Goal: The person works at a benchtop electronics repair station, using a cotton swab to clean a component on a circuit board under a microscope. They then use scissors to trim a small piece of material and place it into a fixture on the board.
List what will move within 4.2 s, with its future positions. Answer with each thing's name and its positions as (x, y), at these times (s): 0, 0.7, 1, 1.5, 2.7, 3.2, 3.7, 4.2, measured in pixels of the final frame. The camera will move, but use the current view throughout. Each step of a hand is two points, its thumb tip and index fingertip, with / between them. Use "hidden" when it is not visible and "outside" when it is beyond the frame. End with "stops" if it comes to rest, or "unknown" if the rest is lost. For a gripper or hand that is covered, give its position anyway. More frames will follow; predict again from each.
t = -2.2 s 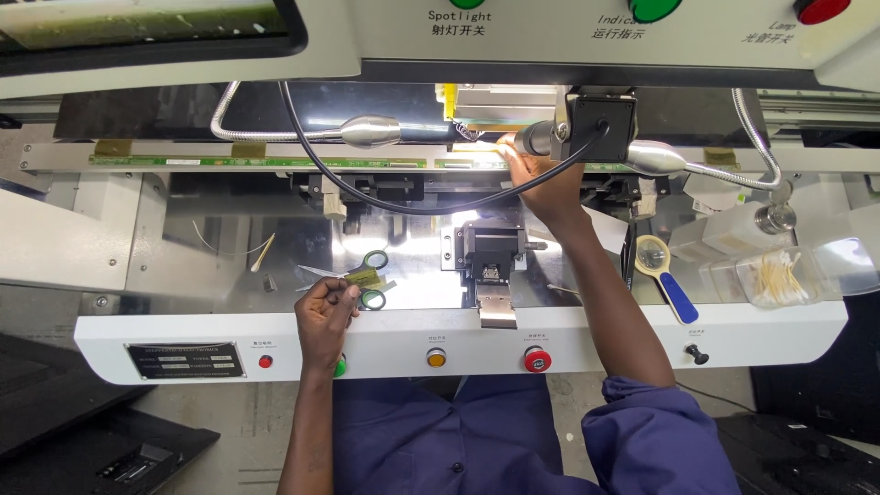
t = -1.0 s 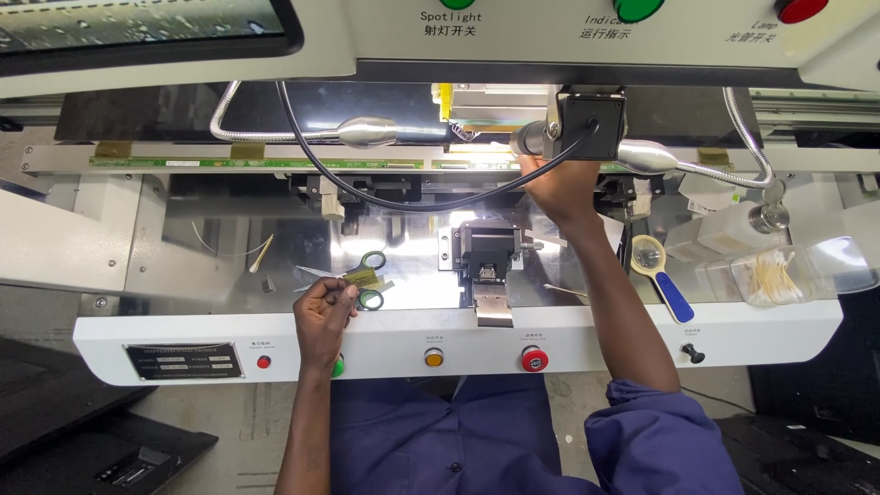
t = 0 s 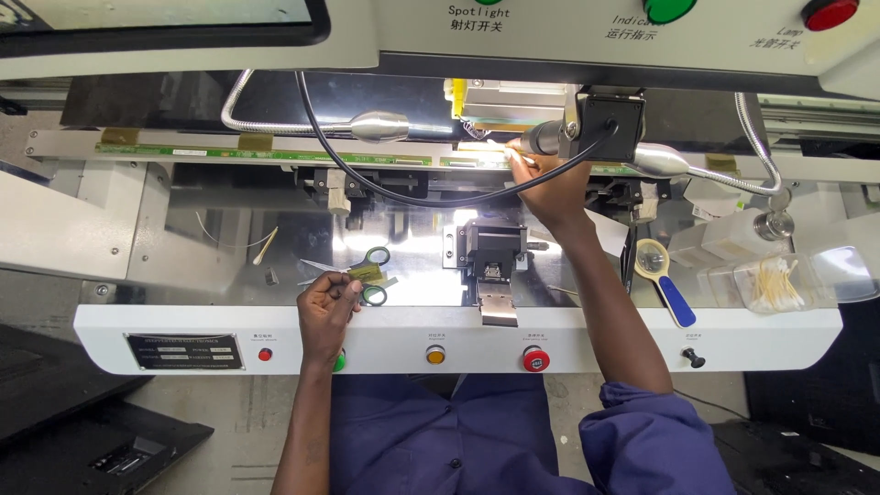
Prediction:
cotton swab: (520, 155) (516, 153) (508, 152) hidden (588, 289) stops
small amber flexible film: (364, 272) (365, 274) (364, 275) (366, 274) (391, 298) (487, 358) (552, 346) (572, 335)
left hand: (360, 280)/(357, 283) (359, 280)/(356, 283) (359, 282)/(356, 285) (361, 281)/(358, 284) (383, 309)/(378, 312) (470, 359)/(466, 358) (473, 345)/(474, 318) (498, 308)/(502, 292)
right hand: (512, 160)/(511, 156) (519, 163)/(520, 162) (507, 160)/(509, 161) (546, 161)/(552, 177) (601, 277)/(601, 270) (489, 369)/(495, 336) (547, 349)/(553, 343) (572, 336)/(576, 331)

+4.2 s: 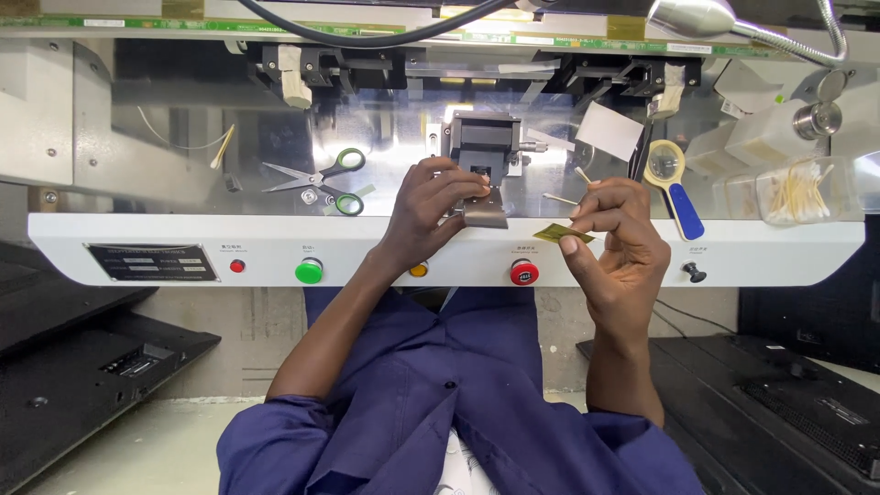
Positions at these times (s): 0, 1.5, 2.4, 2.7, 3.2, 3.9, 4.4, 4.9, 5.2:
small amber flexible film: (562, 235) (493, 179) (484, 175) (482, 174) (480, 173) (481, 173) stops
metal clamp fixture: (483, 208) (481, 189) (481, 186) (482, 185) stops
left hand: (483, 209)/(489, 191) (496, 198)/(487, 176) (497, 198)/(486, 175) stops
right hand: (562, 235)/(567, 231) (493, 177)/(501, 177) (492, 174)/(497, 175) (490, 173)/(495, 172) (490, 172)/(493, 171) (490, 171)/(494, 171) (495, 166)/(498, 156) stops

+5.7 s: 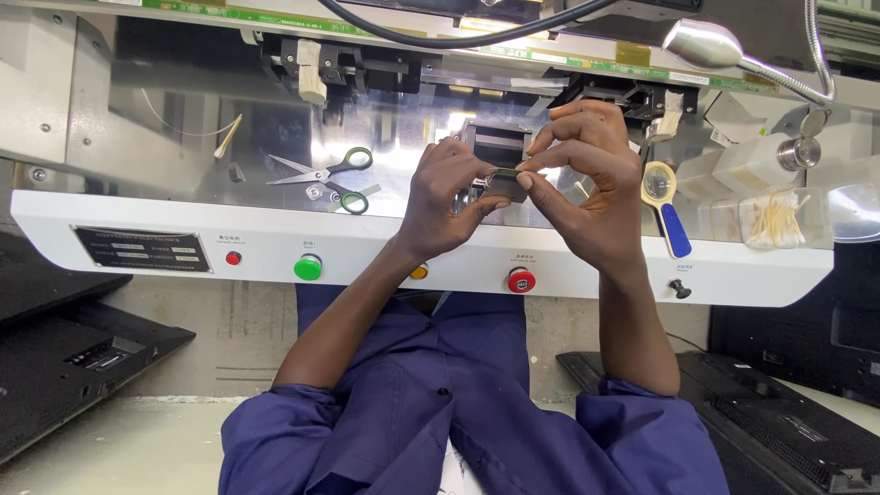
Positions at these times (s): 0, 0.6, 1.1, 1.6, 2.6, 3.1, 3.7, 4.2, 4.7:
small amber flexible film: (506, 173) (525, 151) (525, 129) (524, 127) (532, 111) (534, 101) stops
metal clamp fixture: (502, 187) (514, 170) (517, 155) (516, 153) (522, 141) stops
left hand: (510, 200)/(499, 179) (514, 186)/(495, 171) (518, 174)/(505, 156) (518, 173)/(504, 160) (521, 163)/(506, 159) (524, 157)/(508, 154) (532, 158)/(516, 155) (530, 166)/(512, 156) (525, 159)/(504, 150)
right hand: (516, 171)/(519, 170) (559, 148)/(560, 132) (545, 127)/(546, 131) (545, 127)/(546, 131) (573, 129)/(563, 106) (576, 137)/(553, 124) (567, 189)/(551, 176) (493, 273)/(486, 266) (379, 231)/(375, 212)

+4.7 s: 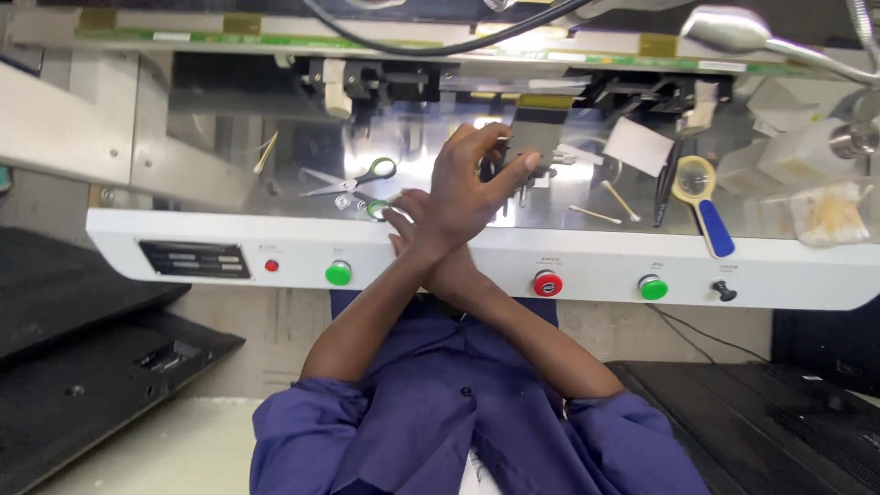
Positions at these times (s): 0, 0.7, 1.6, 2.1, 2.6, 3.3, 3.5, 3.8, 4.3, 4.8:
green and black scissors: (349, 184) (351, 184) (567, 264) (581, 160) (576, 144) (563, 145) stops
right hand: (402, 235)/(399, 217) (385, 195)/(377, 190) (541, 306)/(541, 264) (542, 206)/(564, 160) (543, 194)/(562, 144) (534, 198)/(541, 147) (535, 195)/(541, 148) (534, 194)/(542, 147) (534, 193)/(543, 147) (536, 192)/(540, 157)

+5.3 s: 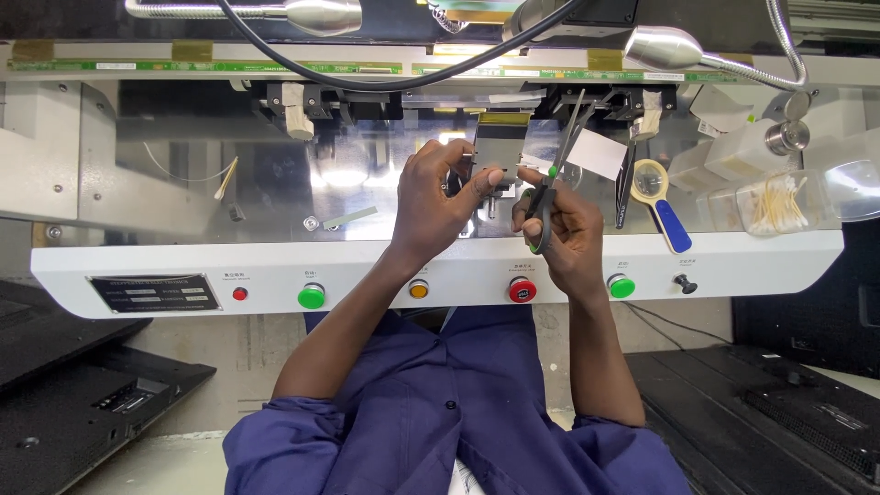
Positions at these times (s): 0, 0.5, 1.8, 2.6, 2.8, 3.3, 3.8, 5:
green and black scissors: (553, 172) (547, 222) (482, 189) (482, 185) (484, 182) (484, 178) (483, 177) (562, 233)
left hand: (501, 172)/(482, 173) (499, 170)/(482, 172) (489, 183)/(482, 166) (471, 200)/(474, 186) (469, 198)/(473, 187) (464, 201)/(473, 187) (462, 205)/(474, 185) (494, 181)/(475, 187)
right hand: (526, 219)/(520, 168) (552, 253)/(564, 228) (456, 235)/(450, 216) (444, 229)/(445, 199) (447, 227)/(446, 196) (450, 225)/(447, 196) (450, 224)/(447, 198) (526, 272)/(536, 236)

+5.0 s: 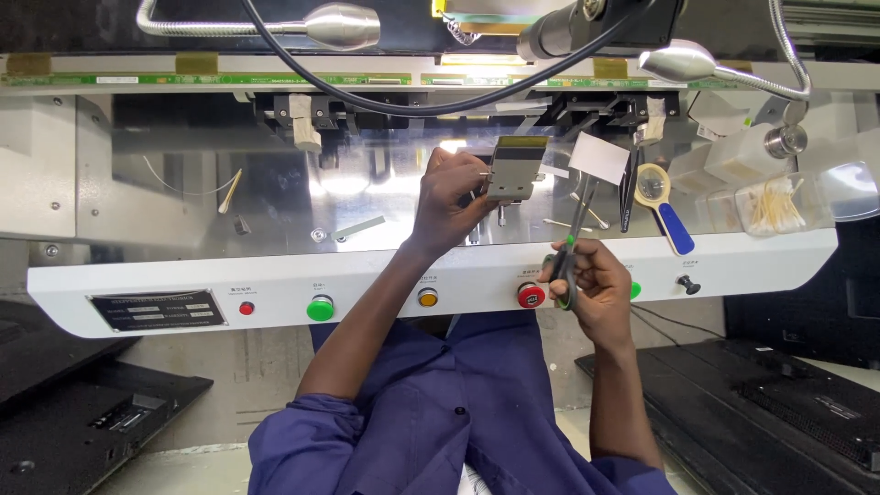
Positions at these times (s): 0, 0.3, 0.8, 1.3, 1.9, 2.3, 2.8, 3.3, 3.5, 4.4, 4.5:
small amber flexible film: (523, 140) (524, 136) (525, 139) (517, 157) (518, 132) (522, 124) (515, 99) (508, 66) (504, 68) hidden hidden
green and black scissors: (571, 239) (572, 230) (569, 212) (577, 210) stops
metal clamp fixture: (514, 173) (518, 168) (519, 172) (512, 185) (515, 162) (518, 162) (513, 139) (512, 104) (506, 93) (498, 83) (498, 82)
left hand: (513, 193)/(492, 198) (523, 191)/(504, 196) (529, 189)/(514, 194) (520, 189)/(507, 199) (512, 168)/(505, 187) (505, 166)/(500, 176) (490, 143)/(493, 167) (493, 114)/(498, 148) (490, 101)/(491, 140) (480, 100)/(489, 124) (479, 98)/(488, 122)
right hand: (544, 282)/(551, 245) (572, 255)/(586, 236) (584, 237)/(585, 233) (557, 201)/(553, 185) (533, 159)/(542, 174) (534, 159)/(535, 179) (531, 142)/(524, 168) (517, 123)/(506, 109) (509, 125)/(501, 109) (509, 102)/(506, 95) (507, 96)/(502, 91)

